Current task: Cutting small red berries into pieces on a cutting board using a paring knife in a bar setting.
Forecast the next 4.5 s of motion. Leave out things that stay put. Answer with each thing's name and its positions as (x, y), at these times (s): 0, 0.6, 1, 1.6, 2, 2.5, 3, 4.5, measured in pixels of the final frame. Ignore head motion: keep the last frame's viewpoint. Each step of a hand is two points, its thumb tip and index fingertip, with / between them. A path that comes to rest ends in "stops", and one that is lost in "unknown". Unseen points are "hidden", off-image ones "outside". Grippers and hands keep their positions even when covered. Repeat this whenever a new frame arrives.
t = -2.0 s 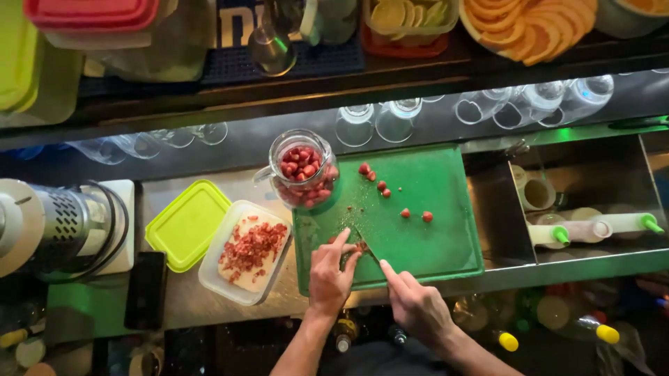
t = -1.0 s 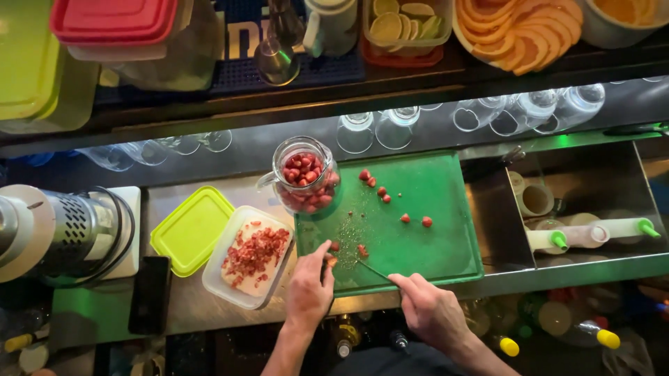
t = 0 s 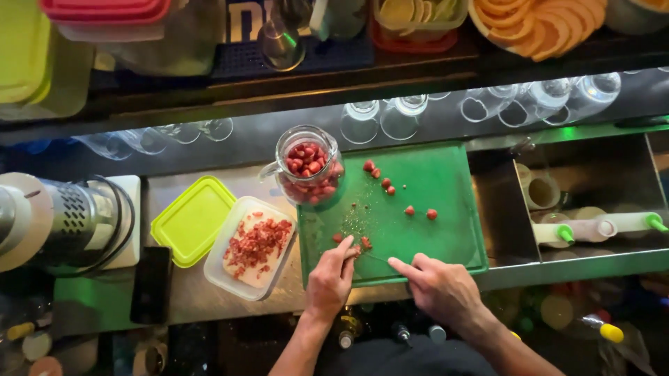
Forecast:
paring knife: (384, 261) (379, 258) (383, 259) (397, 268) (382, 263) (374, 261) (371, 261) (378, 262)
left hand: (354, 258)/(351, 237) (353, 256)/(347, 236) (354, 256)/(345, 235) (355, 256)/(347, 232) (365, 250)/(348, 225) (361, 248)/(346, 223) (359, 249)/(342, 224) (337, 243)/(324, 218)
right hand: (413, 280)/(391, 260) (406, 275)/(386, 257) (411, 274)/(392, 256) (427, 283)/(409, 269) (403, 294)/(394, 267) (391, 294)/(382, 265) (389, 292)/(378, 264) (403, 285)/(386, 261)

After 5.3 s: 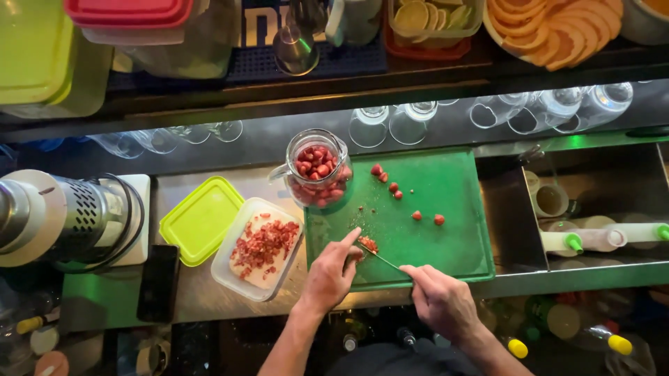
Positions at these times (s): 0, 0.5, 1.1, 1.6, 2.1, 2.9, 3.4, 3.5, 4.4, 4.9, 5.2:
paring knife: (389, 263) (377, 267) (383, 270) (390, 280) (388, 278) (380, 270) (376, 269) (375, 267) (380, 250) (332, 241) (298, 237)
diced red berry pieces: (368, 243) (368, 243) (368, 243) (368, 243) (368, 243) (370, 243) (368, 242) (368, 243) (367, 243) (311, 230) (283, 228)
left hand: (355, 260)/(357, 228) (357, 259)/(346, 234) (356, 260)/(344, 235) (358, 260)/(345, 233) (367, 257)/(358, 228) (366, 257)/(356, 230) (365, 258)/(352, 230) (365, 257)/(353, 230) (341, 252)/(340, 237) (319, 278)/(317, 267) (310, 287)/(309, 276)
right hand: (418, 284)/(402, 268) (402, 289)/(385, 266) (410, 295)/(396, 274) (425, 307)/(404, 283) (410, 312)/(400, 283) (398, 307)/(388, 277) (395, 306)/(385, 276) (393, 304)/(384, 275) (413, 269)/(394, 252) (355, 254)/(346, 237) (318, 243)/(313, 244)

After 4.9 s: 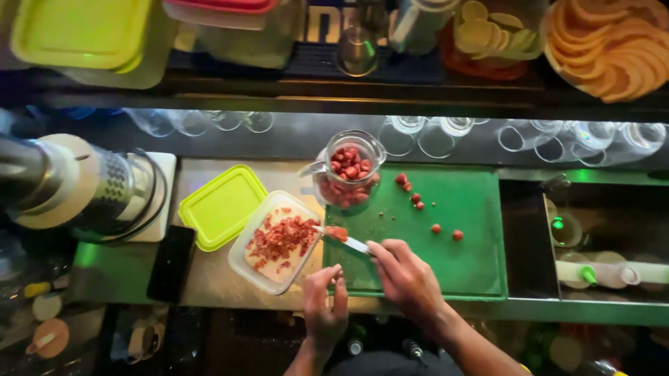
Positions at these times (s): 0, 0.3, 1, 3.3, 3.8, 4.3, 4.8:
paring knife: (355, 244) (318, 237) (396, 257) hidden (404, 288) (395, 283) (407, 295)
diced red berry pieces: (336, 232) (305, 226) hidden hidden hidden hidden hidden
left hand: (338, 280)/(337, 269) (328, 288)/(328, 276) (341, 275)/(346, 265) (394, 274)/(398, 258) (391, 276)/(390, 267) (386, 276)/(385, 268) (384, 278)/(384, 267)
right hand: (377, 261)/(370, 243) (339, 245)/(333, 245) (418, 276)/(414, 260) unknown

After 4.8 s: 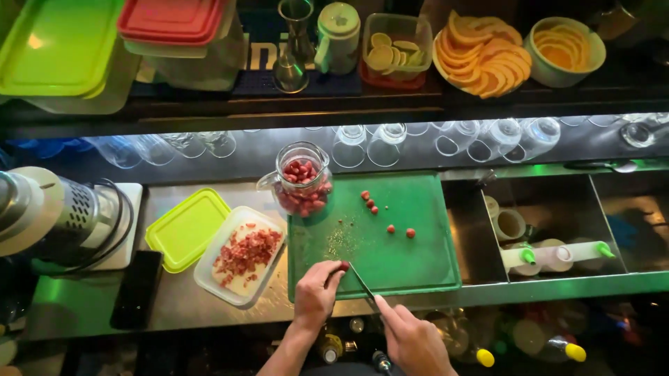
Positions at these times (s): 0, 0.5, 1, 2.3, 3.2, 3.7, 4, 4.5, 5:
paring knife: (365, 287) (351, 281) (366, 299) (381, 288) (367, 275) (365, 276) (377, 291) (390, 282) (372, 278)
small red berry: (344, 266) (343, 265) (345, 266) (351, 265) (353, 261) (353, 262) (353, 262) (358, 258) (361, 258)
red berry half: hidden hidden (320, 257) hidden (329, 244) stops
left hand: (342, 273)/(341, 263) (340, 271)/(341, 267) (324, 262)/(323, 250) (354, 269)/(349, 264) (352, 265)/(350, 259) (348, 265)/(349, 261) (351, 265)/(347, 263) (361, 266)/(356, 253) (363, 263)/(363, 261)
right hand: (385, 322)/(378, 297) (365, 309)/(356, 281) (385, 325)/(375, 305) (399, 315)/(391, 294) (391, 305)/(376, 277) (389, 307)/(373, 278) (404, 316)/(384, 293) (399, 314)/(396, 286) (385, 313)/(379, 286)

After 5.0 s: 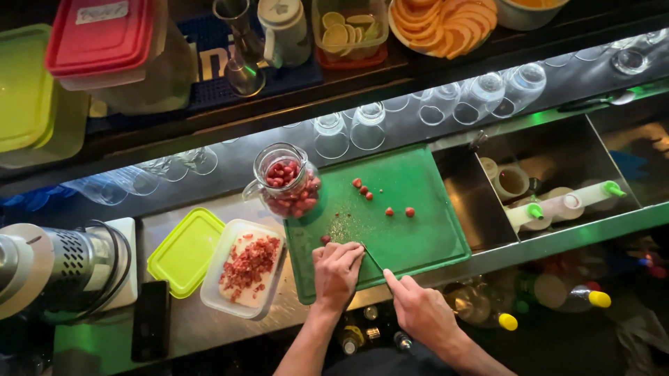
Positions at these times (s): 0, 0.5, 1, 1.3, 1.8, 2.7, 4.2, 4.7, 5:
paring knife: (377, 264) (374, 264) (370, 258) (373, 264) (375, 260) (378, 272) (393, 262) (370, 253) (364, 248)
small red berry: (362, 247) (362, 246) (361, 247) (361, 249) (358, 252) (341, 269) (339, 265) (349, 246) (347, 245)
left hand: (364, 251)/(364, 250) (364, 254)/(363, 247) (363, 256)/(362, 249) (362, 256)/(360, 249) (356, 254)/(355, 249) (334, 250)/(333, 244) (335, 276)/(330, 259) (349, 253)/(350, 245) (349, 251)/(348, 245)
right hand: (396, 297)/(385, 271) (393, 296)/(380, 267) (388, 289)/(376, 261) (390, 294)/(380, 267) (391, 291)/(383, 264) (408, 290)/(395, 276) (416, 277)/(407, 266) (404, 274)/(379, 254) (403, 257)/(371, 246)

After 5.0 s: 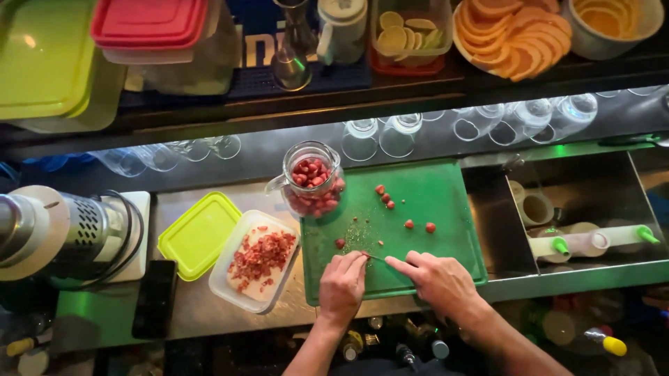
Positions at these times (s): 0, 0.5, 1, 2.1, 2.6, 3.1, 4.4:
paring knife: (380, 259) (381, 258) (384, 263) (401, 270) (384, 265) (378, 261) (376, 270)
right hand: (420, 275)/(389, 259) (417, 273)/(388, 258) (420, 279)/(392, 262) (436, 291)/(413, 271) (401, 302)/(393, 275) (393, 296)/(385, 267) (392, 305)/(383, 278)

